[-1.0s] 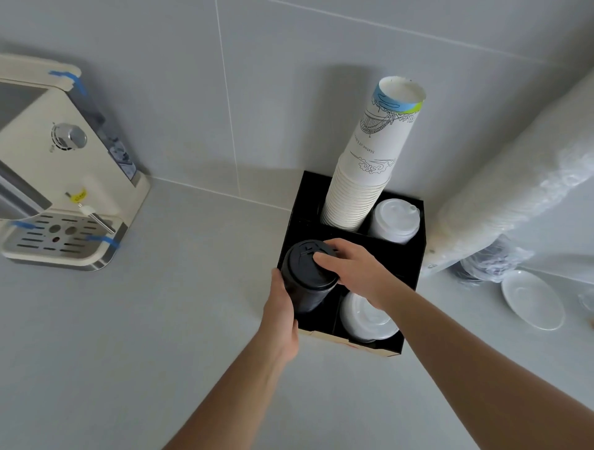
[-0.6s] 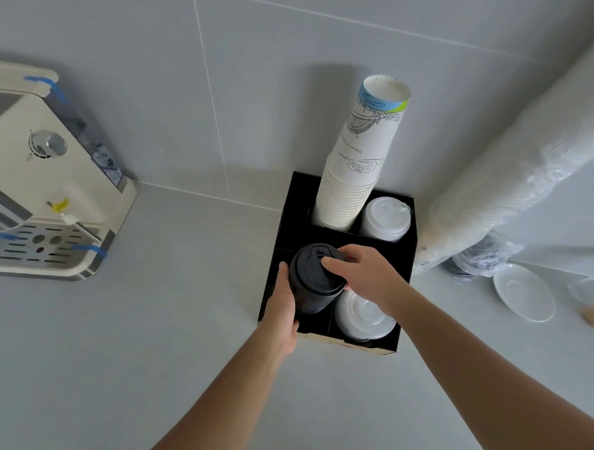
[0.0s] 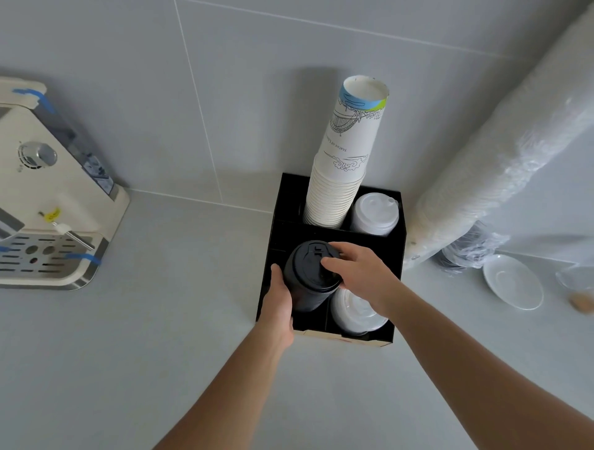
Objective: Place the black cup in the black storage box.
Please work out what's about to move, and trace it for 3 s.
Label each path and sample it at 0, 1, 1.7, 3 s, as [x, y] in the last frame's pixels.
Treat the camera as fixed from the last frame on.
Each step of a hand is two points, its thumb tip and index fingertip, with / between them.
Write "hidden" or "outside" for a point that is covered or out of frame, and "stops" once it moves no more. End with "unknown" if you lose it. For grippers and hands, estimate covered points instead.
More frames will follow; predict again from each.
black lidded cup: [312, 274] [327, 276] stops
left hand: [280, 264]/[295, 274] [365, 313]/[360, 326] [368, 298]/[354, 299] [379, 230]/[372, 222]
right hand: [323, 261]/[315, 256] [391, 302]/[397, 281] [393, 309]/[396, 281] [393, 228]/[391, 212]

